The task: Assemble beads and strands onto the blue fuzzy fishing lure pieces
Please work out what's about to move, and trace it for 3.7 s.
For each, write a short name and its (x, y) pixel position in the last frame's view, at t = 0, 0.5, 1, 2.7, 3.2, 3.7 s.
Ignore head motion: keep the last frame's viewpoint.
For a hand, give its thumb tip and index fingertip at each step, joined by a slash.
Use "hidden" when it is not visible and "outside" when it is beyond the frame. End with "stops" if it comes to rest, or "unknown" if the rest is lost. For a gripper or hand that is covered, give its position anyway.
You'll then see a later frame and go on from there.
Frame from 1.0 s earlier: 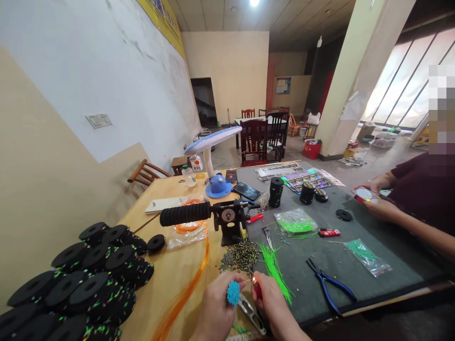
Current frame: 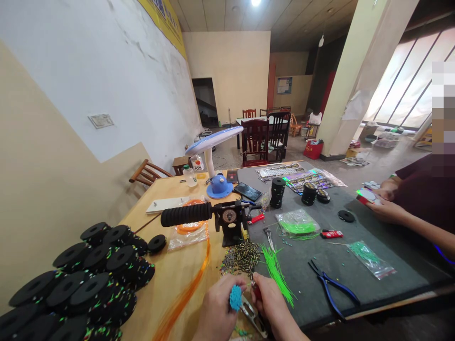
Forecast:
blue fuzzy lure bundle: (235, 297) (234, 298) (221, 294) hidden hidden (225, 303)
red lighter: (257, 292) (257, 292) (293, 265) (303, 277) stops
right hand: (252, 266)/(253, 300) (253, 266)/(252, 300) (288, 264)/(288, 265) (238, 296)/(237, 288) (236, 301)/(237, 295) (251, 301)/(245, 302)

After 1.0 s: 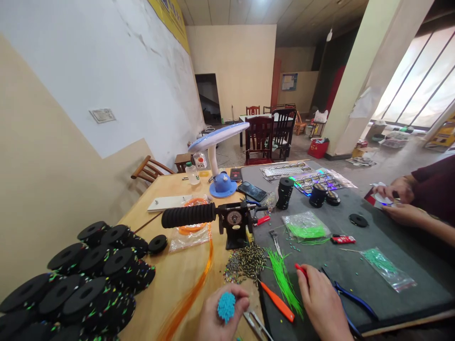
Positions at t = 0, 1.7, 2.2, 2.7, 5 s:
blue fuzzy lure bundle: (226, 306) hidden hidden (230, 316) hidden
red lighter: (302, 273) (313, 286) stops
right hand: (297, 272)/(297, 273) (244, 305)/(242, 296) (241, 311)/(242, 305) (259, 315)/(252, 316) (240, 323)/(242, 319)

